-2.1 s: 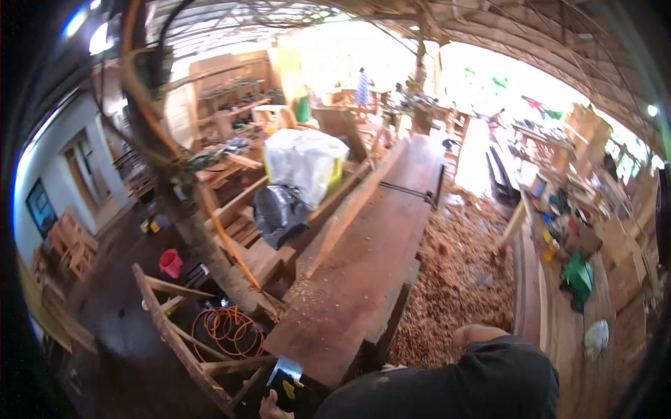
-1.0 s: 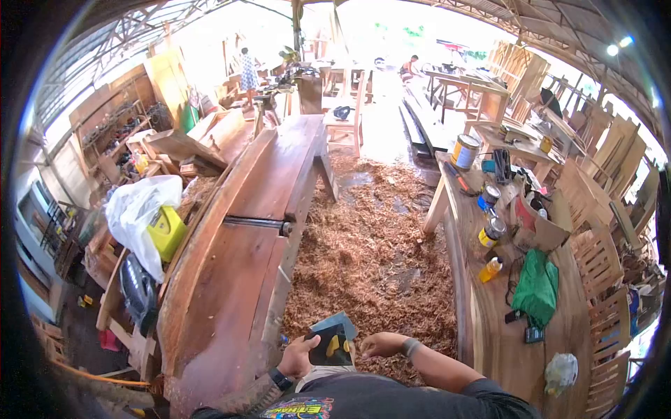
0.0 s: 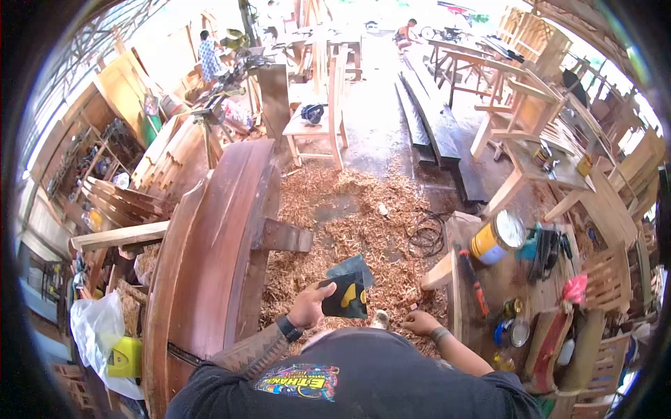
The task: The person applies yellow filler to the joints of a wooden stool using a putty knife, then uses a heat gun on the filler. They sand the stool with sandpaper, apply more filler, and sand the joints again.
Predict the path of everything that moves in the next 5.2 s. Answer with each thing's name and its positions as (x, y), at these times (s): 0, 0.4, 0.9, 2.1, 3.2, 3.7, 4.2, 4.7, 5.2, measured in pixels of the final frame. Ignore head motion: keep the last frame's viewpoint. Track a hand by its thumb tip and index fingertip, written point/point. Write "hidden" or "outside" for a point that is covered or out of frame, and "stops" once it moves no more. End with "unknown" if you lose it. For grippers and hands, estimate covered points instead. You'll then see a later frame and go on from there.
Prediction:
dark metal scraper blade: (344, 296) (335, 192) (291, 122) (276, 95) (336, 75) (362, 63) (366, 48) (372, 44) (371, 46)
dark metal scraper blade: (351, 270) (336, 174) (290, 112) (273, 94) (345, 75) (371, 63) (377, 48) stops
blue corded electric blower (heat gun): (311, 113) (311, 113) (311, 113) (293, 80) (462, 73) (479, 51) (486, 54) (487, 58) (470, 95)
left hand: (333, 283)/(347, 282) (325, 184)/(334, 185) (281, 118)/(288, 119) (269, 94)/(271, 96) (330, 66)/(336, 74) (357, 53)/(361, 60) (363, 39)/(364, 46) (368, 36)/(373, 40) (368, 38)/(371, 43)
right hand: (401, 325)/(405, 324) (385, 234)/(389, 237) (385, 169)/(383, 171) (292, 82)/(295, 82) (479, 75)/(473, 74) (496, 59)/(489, 57) (500, 64)/(492, 60) (502, 68)/(495, 64) (483, 100)/(476, 100)

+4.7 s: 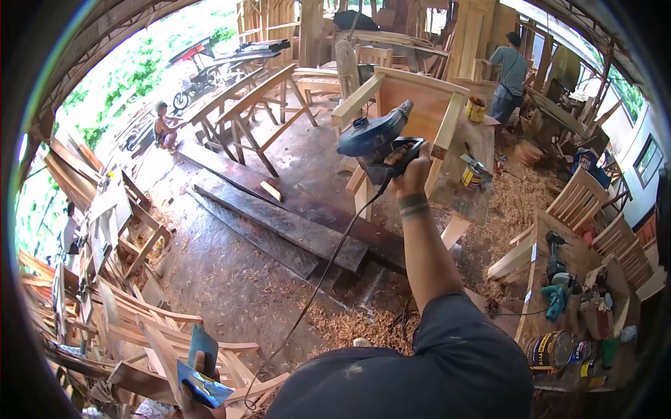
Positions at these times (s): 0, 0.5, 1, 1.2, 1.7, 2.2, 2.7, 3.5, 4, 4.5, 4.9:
dark metal scraper blade: (203, 385) (209, 391) (216, 384) (221, 384) (229, 369) (239, 368) outside outside outside outside (240, 411)
dark metal scraper blade: (203, 350) (209, 356) (217, 350) (223, 350) (235, 334) (232, 339) (227, 411) outside outside outside (237, 378)
blue corded electric blower (heat gun): (377, 138) (381, 228) (365, 232) (379, 217) (430, 244) (402, 294) (319, 350) outside (221, 402) (227, 404) (227, 404)
left hand: (179, 387)/(182, 361) (187, 392)/(186, 366) (191, 383)/(194, 359) (195, 383)/(199, 360) (202, 367)/(213, 342) (216, 365)/(229, 345) outside/(232, 418) outside outside outside (220, 411)/(237, 389)
right hand: (427, 143)/(409, 144) (414, 222)/(400, 229) (398, 209)/(390, 223) (407, 198)/(399, 209) (458, 227)/(450, 239) (423, 268)/(422, 276) (332, 343)/(333, 335) (232, 417)/(234, 416) (233, 394)/(234, 391) outside/(272, 417) (258, 372)/(250, 385)

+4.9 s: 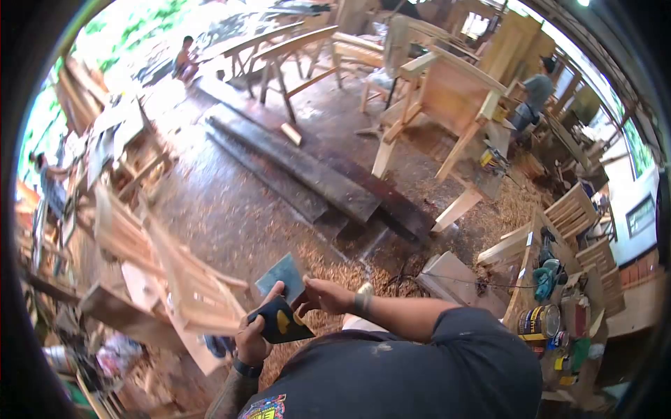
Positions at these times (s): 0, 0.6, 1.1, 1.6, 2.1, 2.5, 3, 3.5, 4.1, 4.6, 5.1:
dark metal scraper blade: (281, 322) (428, 169) (463, 100) (473, 84) (490, 97) (434, 55) (422, 53) stops
dark metal scraper blade: (281, 279) (436, 165) (475, 121) (485, 90) (514, 103) (510, 84) hidden hidden (441, 52) (444, 57) (451, 53)
left hand: (260, 319)/(277, 294) (424, 165)/(418, 161) (458, 106)/(461, 103) (471, 90)/(477, 79) (478, 97)/(493, 94) (433, 58)/(430, 57) (422, 50)/(418, 52) stops
right hand: (305, 275)/(286, 295) (447, 175)/(440, 179) (485, 124)/(478, 121) (491, 90)/(484, 88) (520, 104)/(512, 99) (514, 87)/(510, 84) (449, 54)/(448, 54) (452, 64)/(449, 66) (444, 51)/(440, 51) (450, 56)/(448, 57) (453, 54)/(449, 54)

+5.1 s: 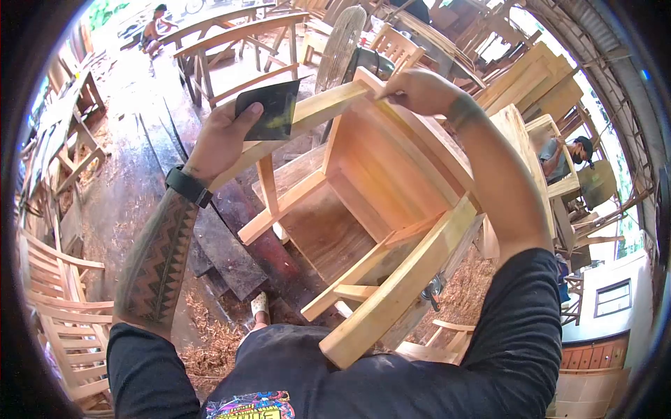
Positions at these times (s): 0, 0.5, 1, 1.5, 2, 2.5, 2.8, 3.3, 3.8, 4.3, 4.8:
dark metal scraper blade: (266, 111) (266, 110) (264, 110) (259, 108) (312, 118) (432, 216) (378, 222) (216, 118) (212, 121) (208, 117) (203, 116)
dark metal scraper blade: (386, 95) (366, 97) (395, 125) (452, 191) (497, 161) (484, 253) (406, 259) (411, 108) (395, 99) (388, 97) (376, 96)
left hand: (260, 107)/(267, 104) (258, 105)/(265, 104) (255, 105)/(262, 103) (251, 104)/(257, 101) (294, 115)/(302, 117) (432, 217)/(445, 202) (355, 229)/(372, 208) (195, 117)/(213, 114) (193, 121)/(209, 117) (191, 119)/(211, 114) (186, 119)/(209, 109)
right hand: (391, 100)/(381, 98) (375, 100)/(358, 97) (407, 127)/(386, 123) (469, 195)/(446, 185) (498, 179)/(490, 154) (482, 257)/(491, 236) (424, 270)/(419, 253) (416, 115)/(420, 113) (398, 104)/(406, 102) (384, 103)/(391, 95) (378, 102)/(371, 95)

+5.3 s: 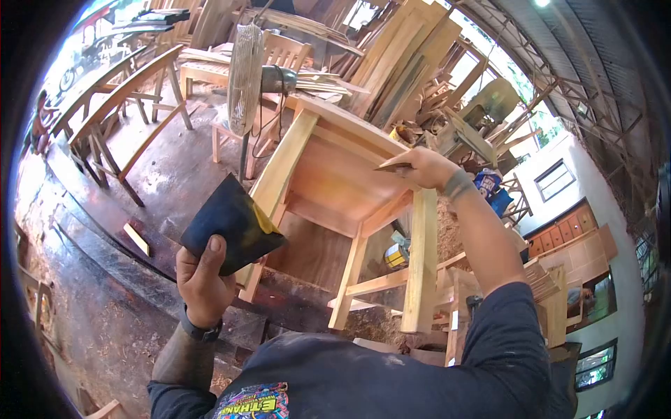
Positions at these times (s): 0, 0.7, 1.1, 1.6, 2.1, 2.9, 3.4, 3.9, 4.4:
dark metal scraper blade: (233, 225) (319, 251) (335, 260) (337, 237) (439, 235) (485, 249) (484, 257) (480, 270) (472, 267)
dark metal scraper blade: (394, 167) (423, 171) (425, 180) (401, 178) (473, 247) (496, 270) (486, 267) (478, 241) (508, 254)
left hand: (209, 238)/(213, 222) (298, 256)/(304, 241) (321, 262)/(331, 254) (326, 240)/(336, 230) (433, 238)/(443, 230) (486, 252)/(486, 248) (484, 267)/(486, 262) (482, 281)/(484, 274) (472, 267)/(472, 260)
right hand: (404, 176)/(386, 167) (427, 173)/(424, 166) (427, 176)/(431, 178) (407, 193)/(398, 182) (469, 265)/(478, 243) (494, 256)/(481, 238) (489, 249)/(475, 239) (480, 240)/(472, 232) (500, 249)/(494, 234)

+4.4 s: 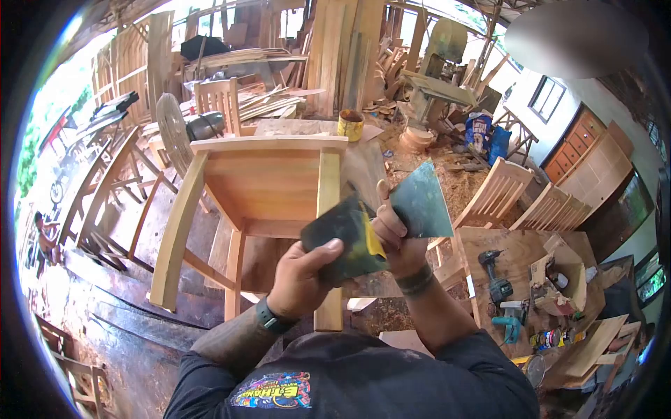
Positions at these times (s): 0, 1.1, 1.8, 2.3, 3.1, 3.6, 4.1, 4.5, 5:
dark metal scraper blade: (344, 240) (328, 222) (302, 241) (320, 239) (315, 235) (305, 254) (285, 221) (316, 230) (297, 142)
dark metal scraper blade: (421, 202) (425, 225) (355, 245) (367, 253) (387, 234) (351, 235) (374, 239) (354, 215) (407, 249)
left hand: (334, 241)/(348, 230) (319, 227)/(334, 215) (310, 253)/(312, 227) (312, 248)/(326, 225) (311, 252)/(319, 224) (290, 243)/(320, 243) (267, 226)/(286, 223) (314, 238)/(325, 223) (287, 148)/(297, 139)
right hand: (408, 199)/(382, 184) (426, 199)/(408, 203) (381, 227)/(352, 226) (368, 252)/(351, 237) (393, 247)/(382, 220) (361, 242)/(358, 214) (389, 243)/(380, 221) (353, 244)/(350, 210) (413, 254)/(409, 245)

